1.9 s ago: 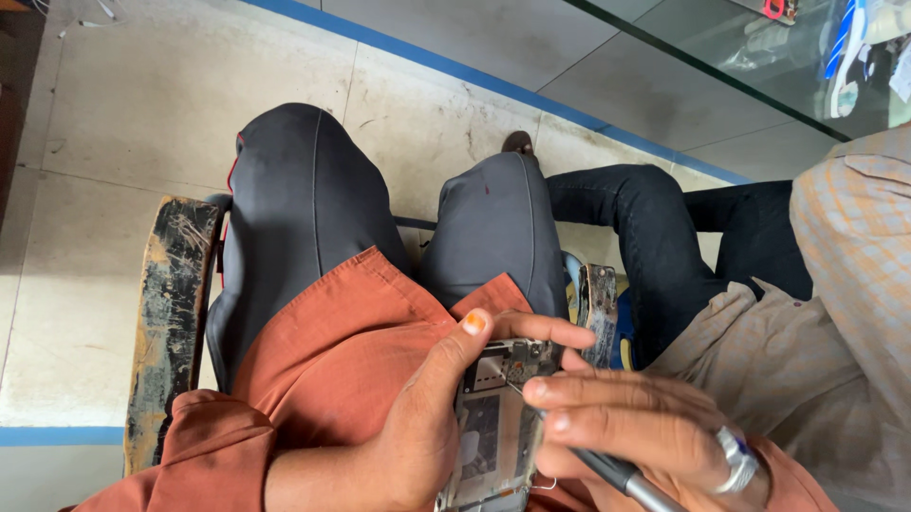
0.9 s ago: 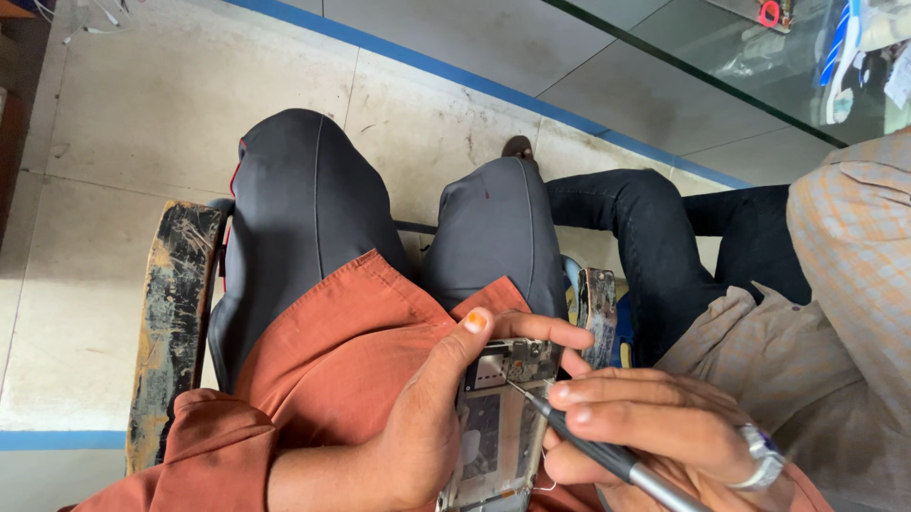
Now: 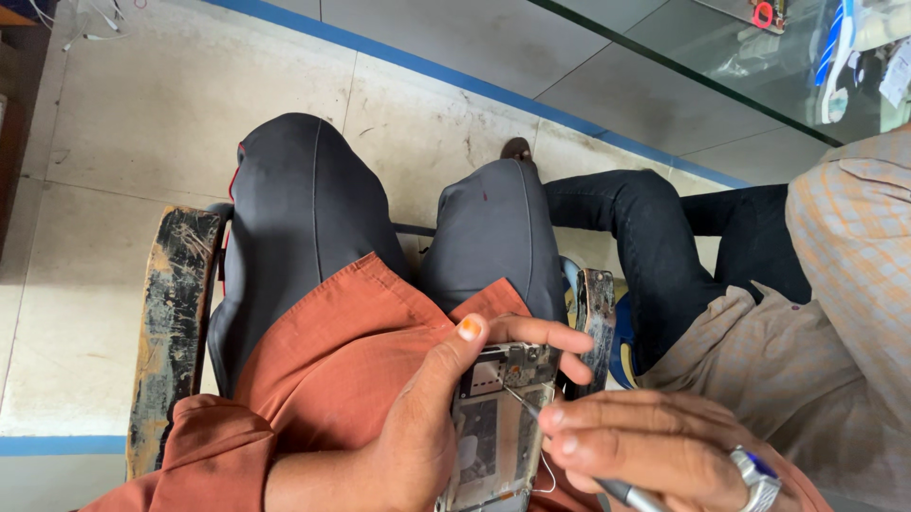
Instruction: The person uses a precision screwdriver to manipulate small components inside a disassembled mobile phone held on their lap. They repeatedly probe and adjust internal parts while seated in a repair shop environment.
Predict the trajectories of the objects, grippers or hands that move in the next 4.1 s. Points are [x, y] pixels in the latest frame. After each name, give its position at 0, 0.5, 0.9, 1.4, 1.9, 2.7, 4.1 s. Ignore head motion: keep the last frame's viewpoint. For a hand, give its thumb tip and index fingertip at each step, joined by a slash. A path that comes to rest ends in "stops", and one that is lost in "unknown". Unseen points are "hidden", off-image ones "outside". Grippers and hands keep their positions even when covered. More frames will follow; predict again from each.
black and silver precision screwdriver: [618, 489] [617, 495] [609, 503] [617, 493] [624, 488] [632, 485] [647, 466]
right hand: [582, 484]/[593, 441] [579, 475]/[588, 432] [565, 483]/[574, 442] [584, 489]/[573, 427] [548, 465]/[577, 408] [562, 460]/[603, 420] [602, 474]/[680, 424]

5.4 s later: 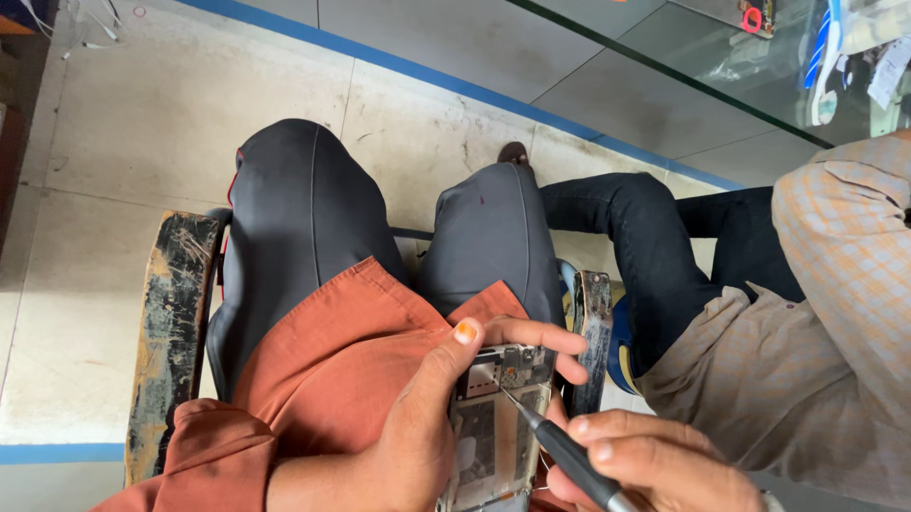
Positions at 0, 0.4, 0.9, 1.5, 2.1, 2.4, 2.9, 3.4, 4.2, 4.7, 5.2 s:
disassembled mobile phone: [492, 435] [493, 438] [494, 436] [492, 437] [493, 437] [493, 442] [497, 444] [499, 446] [506, 339] [521, 220] [504, 159]
black and silver precision screwdriver: [605, 492] [623, 484] [620, 482] [613, 483] [612, 492] [613, 493] [619, 492] [623, 492] [564, 349] [554, 254] [498, 230]
left hand: [469, 319]/[571, 343] [474, 322]/[573, 345] [472, 318]/[573, 345] [472, 321]/[572, 344] [470, 319]/[570, 342] [471, 325]/[571, 351] [471, 325]/[571, 350] [473, 325]/[573, 351] [460, 240]/[553, 269] [485, 145]/[573, 185] [469, 80]/[553, 128]
right hand: [562, 484]/[609, 446] [560, 466]/[618, 432] [565, 483]/[631, 438] [555, 470]/[617, 429] [551, 462]/[616, 436] [540, 471]/[632, 441] [538, 464]/[635, 434] [568, 460]/[622, 428] [586, 341]/[576, 320] [605, 252]/[568, 238] outside

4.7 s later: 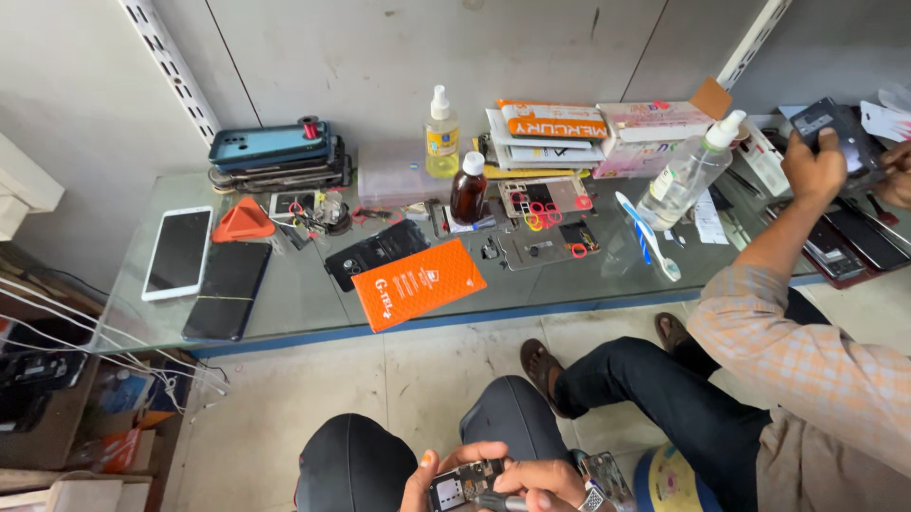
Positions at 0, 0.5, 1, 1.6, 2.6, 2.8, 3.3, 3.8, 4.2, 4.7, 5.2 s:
disassembled mobile phone: [465, 495] [445, 449] [435, 433] [447, 436] [511, 501] [512, 498] [514, 494] [513, 504] stops
black and silver precision screwdriver: [505, 502] [480, 464] [459, 450] [475, 429] [565, 426] [564, 433] [571, 445] [563, 456] [563, 463] [558, 468] [572, 470]
left hand: [427, 449]/[497, 450] [408, 406]/[474, 410] [398, 391]/[462, 394] [408, 384]/[471, 389] [462, 396]/[534, 405] [468, 393]/[538, 403] [463, 397]/[536, 404] [463, 403]/[537, 410] stops
right hand: [539, 492]/[515, 480] [847, 117]/[831, 109] [835, 124]/[819, 114] [508, 424]/[479, 420] [533, 454]/[625, 389] [543, 452]/[623, 398] [535, 476]/[636, 423] [548, 461]/[594, 419] [556, 487]/[627, 452] [539, 487]/[609, 457] [557, 492]/[637, 466]

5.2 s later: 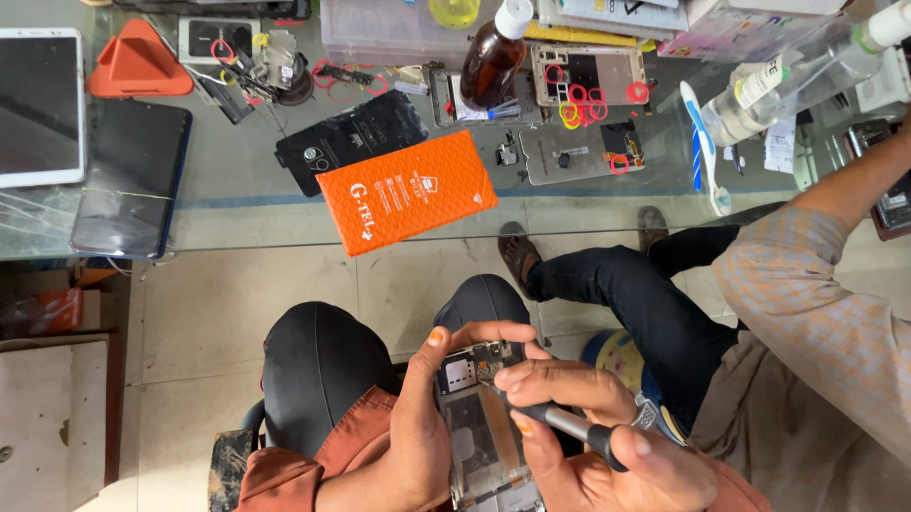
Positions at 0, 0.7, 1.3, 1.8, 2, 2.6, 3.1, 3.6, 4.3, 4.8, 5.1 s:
black and silver precision screwdriver: [552, 415] [550, 424] [556, 417] [558, 428] [551, 433] [554, 433] [554, 424] [552, 424] [555, 422] [555, 427] [547, 447]
right hand: [533, 425]/[636, 435] [537, 440]/[581, 396] [523, 432]/[633, 442] [523, 427]/[613, 426] [525, 436]/[630, 453] [522, 430]/[639, 445] [528, 414]/[650, 430] [490, 427]/[590, 403] [522, 416]/[621, 406] [504, 423]/[582, 414] [539, 433]/[540, 416]

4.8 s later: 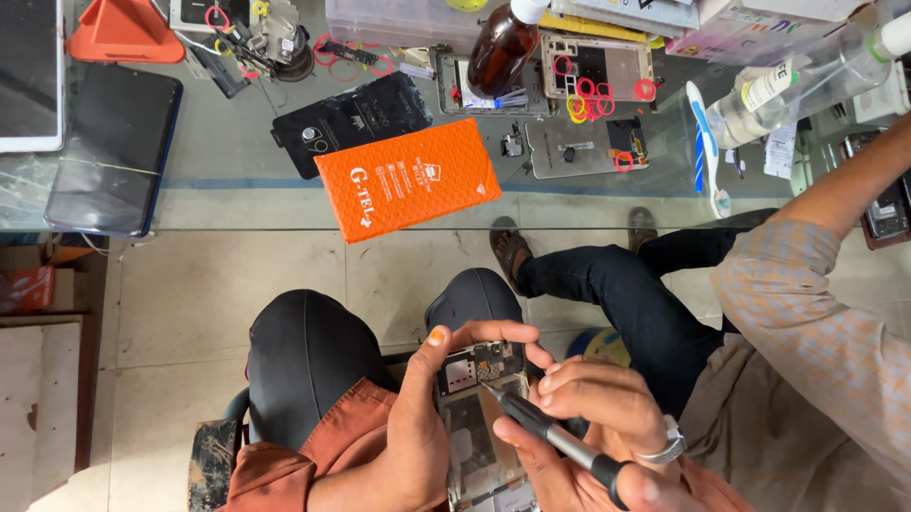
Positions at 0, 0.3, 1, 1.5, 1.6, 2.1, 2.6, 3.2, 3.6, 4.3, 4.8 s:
disassembled mobile phone: [487, 431] [483, 430] [479, 438] [477, 438] [478, 439] [476, 444] [477, 451] [477, 449] [476, 449] [476, 444] [467, 447]
black and silver precision screwdriver: [552, 432] [542, 451] [572, 435] [575, 430] [569, 433] [579, 450] [592, 465] [585, 481] [578, 478] [572, 470] [590, 460]
left hand: [434, 326]/[524, 337] [432, 324]/[523, 336] [435, 332]/[525, 341] [432, 333]/[524, 340] [433, 335]/[524, 341] [431, 340]/[525, 346] [431, 345]/[531, 353] [430, 343]/[530, 352] [431, 345]/[531, 353] [431, 343]/[528, 347] [417, 345]/[520, 350]
right hand: [499, 424]/[584, 422] [534, 435]/[537, 419] [512, 416]/[586, 397] [533, 425]/[579, 389] [526, 420]/[577, 406] [523, 422]/[561, 397] [532, 441]/[579, 410] [550, 443]/[552, 439] [537, 445]/[561, 421] [514, 449]/[541, 413] [545, 425]/[559, 410]

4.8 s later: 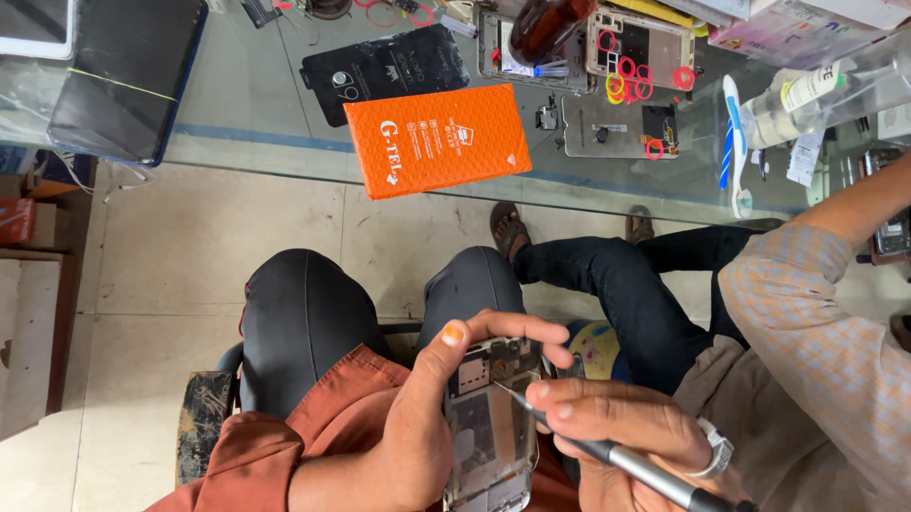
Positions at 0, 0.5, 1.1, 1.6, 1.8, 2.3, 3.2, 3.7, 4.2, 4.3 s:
black and silver precision screwdriver: [609, 452] [604, 452] [608, 457] [605, 452] [602, 458] [601, 449] [607, 487] [595, 495] [537, 429] [560, 471]
left hand: [448, 320]/[549, 336] [449, 319]/[549, 334] [458, 322]/[557, 338] [464, 323]/[559, 339] [458, 322]/[556, 341] [459, 324]/[553, 342] [470, 327]/[568, 351] stops
right hand: [565, 414]/[581, 401] [561, 421]/[580, 393] [550, 415]/[567, 388] [558, 447]/[574, 385] [553, 439]/[584, 421] [568, 429]/[568, 402] [551, 476]/[594, 433] [558, 483]/[584, 439] [572, 509]/[578, 463] [559, 499]/[596, 457]

